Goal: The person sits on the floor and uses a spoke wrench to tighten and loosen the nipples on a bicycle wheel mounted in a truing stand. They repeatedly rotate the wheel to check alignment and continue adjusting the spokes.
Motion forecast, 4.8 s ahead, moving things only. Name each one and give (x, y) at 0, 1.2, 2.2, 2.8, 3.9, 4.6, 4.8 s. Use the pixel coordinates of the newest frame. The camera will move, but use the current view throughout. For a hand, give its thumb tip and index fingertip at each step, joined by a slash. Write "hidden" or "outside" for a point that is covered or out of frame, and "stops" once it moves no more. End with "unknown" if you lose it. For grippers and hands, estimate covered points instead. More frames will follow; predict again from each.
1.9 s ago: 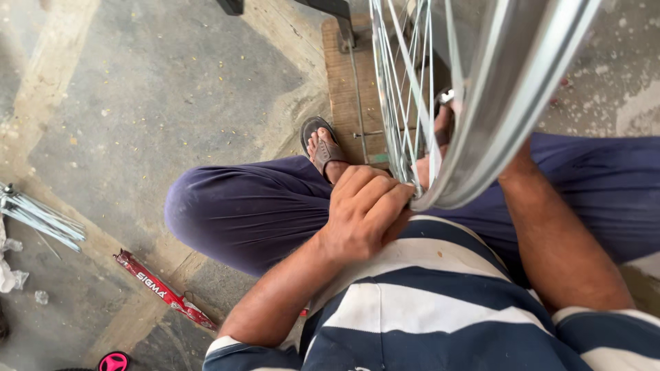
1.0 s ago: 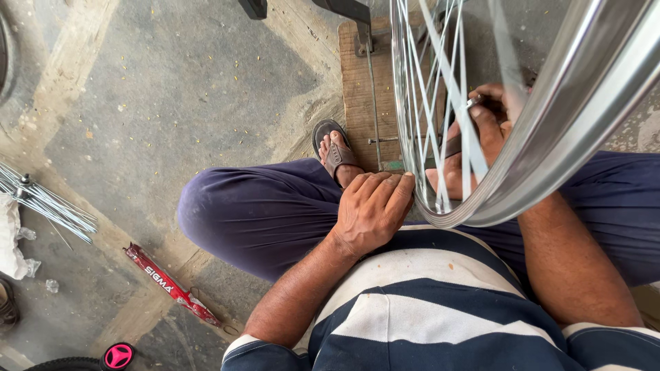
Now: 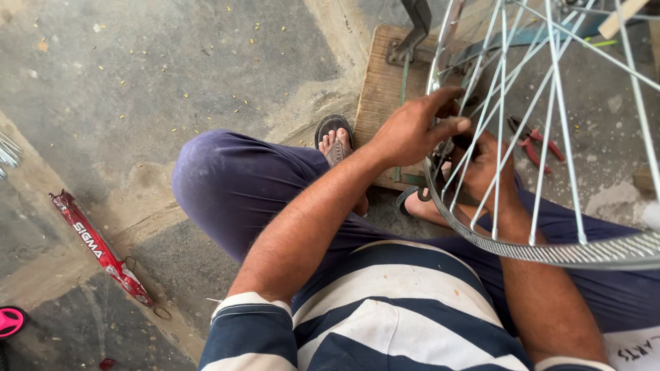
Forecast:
silver spoked bicycle wheel: (541, 118) (552, 131) (508, 146) (512, 140) outside outside outside
left hand: (463, 126)/(456, 91) (495, 155)/(467, 141) (433, 128)/(422, 95) (434, 136)/(423, 105) (425, 101)/(416, 85) (408, 140)/(411, 117) (408, 129)/(415, 104)
right hand: (450, 147)/(448, 128) (452, 183)/(446, 159) (428, 136)/(430, 123) (416, 139)/(415, 126) (416, 134)/(418, 107) (438, 119)/(436, 110) (417, 123)/(420, 120)

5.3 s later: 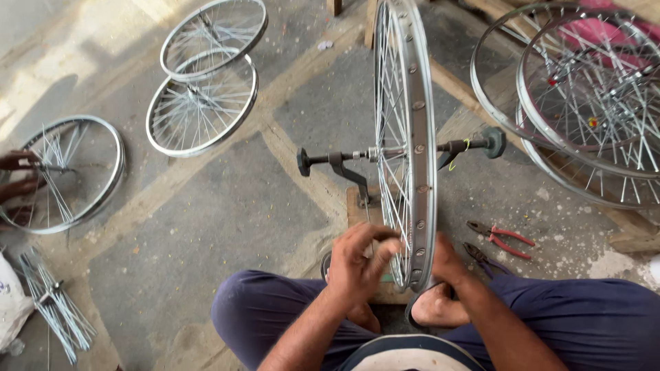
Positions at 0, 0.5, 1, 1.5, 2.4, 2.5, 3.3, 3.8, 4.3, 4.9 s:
silver spoked bicycle wheel: (406, 149) (449, 229) (458, 253) (458, 257) (483, 242) (484, 242) (488, 240) (488, 233) stops
round metal spoke wrench: hidden hidden (451, 255) (454, 251) (434, 273) (437, 274) (432, 276) (431, 268) (436, 267) (434, 264)
left hand: (402, 247)/(394, 235) (395, 308)/(397, 284) (408, 326)/(407, 306) (413, 334)/(408, 313) (434, 250)/(416, 220) (438, 251)/(418, 220) (438, 248)/(418, 217) (432, 242)/(418, 219) (426, 246)/(423, 233) (438, 275)/(426, 257)
right hand: (405, 252)/(405, 235) (462, 260)/(466, 243) (452, 259)/(454, 241) (446, 257)/(454, 240) (437, 279)/(429, 258) (445, 281)/(435, 262) (438, 279)/(425, 260) (430, 280)/(441, 267) (436, 265)/(429, 257) (446, 260)/(441, 253)

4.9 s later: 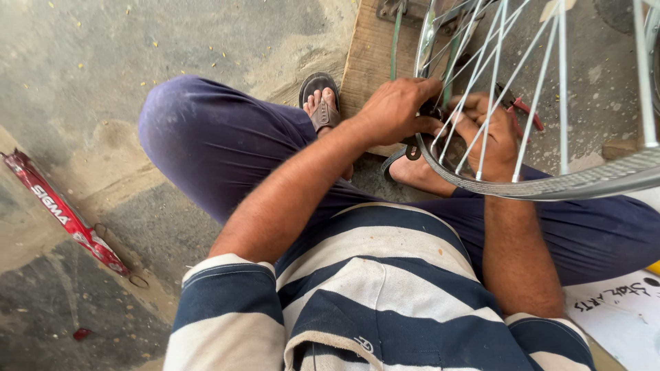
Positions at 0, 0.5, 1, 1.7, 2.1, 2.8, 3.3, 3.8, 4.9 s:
silver spoked bicycle wheel: (536, 93) (513, 110) (508, 124) (510, 128) (536, 118) (500, 126) (498, 128) (498, 129) (519, 124)
round metal spoke wrench: (438, 113) hidden hidden hidden hidden (465, 103) (463, 104) (460, 107) (460, 102)
left hand: (437, 129)/(433, 102) (420, 92)/(413, 76) (432, 118)/(422, 101) (433, 124)/(426, 105) (461, 134)/(449, 105) (387, 172)/(399, 149) (391, 173)/(402, 150) (392, 172)/(401, 151) (420, 146)/(443, 140)
right hand: (455, 114)/(453, 104) (435, 96)/(436, 91) (405, 115)/(416, 102) (414, 129)/(401, 103) (432, 95)/(438, 72) (458, 107)/(471, 89) (483, 101)/(463, 100) (444, 113)/(454, 97) (454, 106)/(466, 89)

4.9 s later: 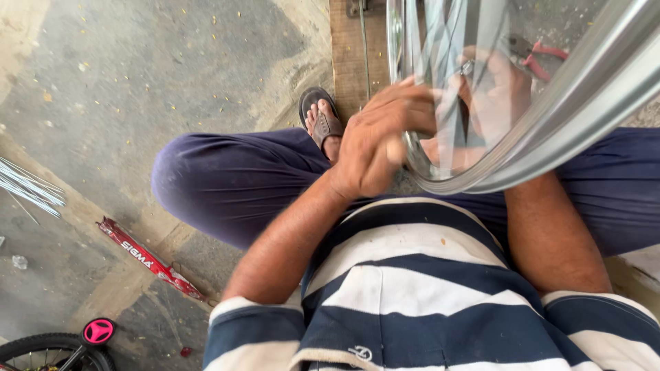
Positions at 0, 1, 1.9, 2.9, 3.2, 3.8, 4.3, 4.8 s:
silver spoked bicycle wheel: (505, 88) (495, 92) (492, 94) (492, 95) (492, 94) (491, 87) (494, 86) (498, 86)
round metal spoke wrench: (466, 68) (454, 67) (454, 69) (452, 69) (451, 68) (450, 66) (453, 71) (456, 69)
left hand: (402, 139)/(432, 124) (381, 106)/(378, 103) (379, 115)/(376, 104) (379, 113)/(376, 103) (378, 113)/(376, 103) (398, 164)/(397, 141) (414, 180)/(406, 157) (408, 176)/(405, 159)
right hand: (460, 75)/(469, 53) (444, 81)/(451, 55) (443, 72)/(448, 51) (441, 77)/(448, 55) (445, 80)/(454, 60) (443, 79)/(446, 57) (439, 76)/(444, 55) (437, 78)/(446, 61)

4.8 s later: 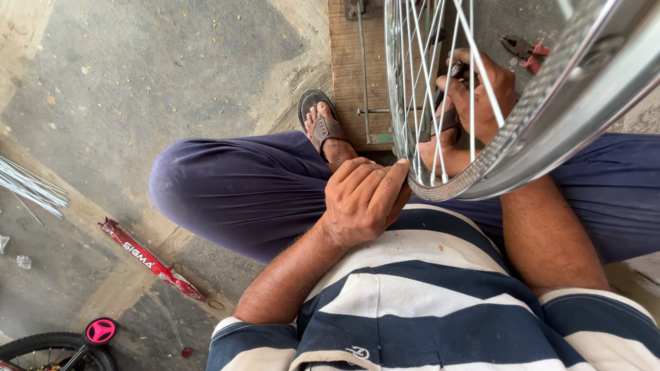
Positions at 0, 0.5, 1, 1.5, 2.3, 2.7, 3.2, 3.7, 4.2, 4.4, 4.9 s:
silver spoked bicycle wheel: (500, 88) (514, 56) (541, 61) (533, 64) (493, 80) (498, 82) (495, 84) (499, 80) (504, 77) (499, 81) (499, 82)
round metal spoke wrench: (458, 70) (444, 81) (434, 97) (421, 97) (401, 97) (405, 96) (407, 94) (419, 77) (431, 61) (451, 69) (459, 66)
left hand: (409, 178)/(406, 161) (393, 18)/outside (465, 64)/(441, 5) (448, 66)/(427, 7) (419, 77)/(406, 31) (421, 79)/(410, 29) (420, 82)/(408, 31) (420, 80)/(412, 30) (455, 200)/(440, 144) (432, 186)/(431, 162) (400, 166)/(401, 143)
right hand: (439, 79)/(448, 61) (442, 97)/(441, 68) (436, 97)/(435, 79) (402, 91)/(411, 59) (398, 119)/(389, 96) (410, 94)/(408, 71) (408, 99)/(407, 79) (399, 94)/(402, 78) (432, 69)/(441, 50) (452, 69)/(460, 49) (461, 70)/(472, 51)

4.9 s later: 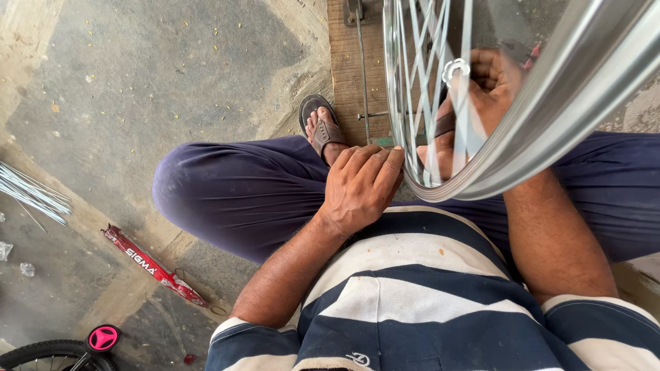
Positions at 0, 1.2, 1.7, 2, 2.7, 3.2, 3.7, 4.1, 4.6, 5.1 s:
silver spoked bicycle wheel: (495, 88) (503, 91) (504, 94) (508, 96) (504, 97) (508, 98) (509, 98) (511, 95) (520, 20) outside
round metal spoke wrench: (456, 72) (414, 89) (403, 99) (400, 102) (428, 85) (408, 103) (402, 104) (412, 98) (424, 92) (433, 79)
left hand: (399, 171)/(399, 148) (404, 173)/(403, 155) (409, 179)/(409, 163) (411, 180)/(410, 164) (409, 182)/(407, 162) (407, 180)/(408, 161) (409, 179)/(408, 161) (412, 179)/(411, 160) (429, 171)/(431, 146) (467, 80)/(422, 31)
right hand: (458, 75)/(468, 57) (416, 96)/(422, 80) (401, 114)/(402, 97) (396, 121)/(395, 98) (430, 90)/(426, 77) (408, 103)/(407, 93) (404, 113)/(402, 95) (409, 111)/(412, 89) (420, 100)/(428, 75) (437, 85)/(437, 63)

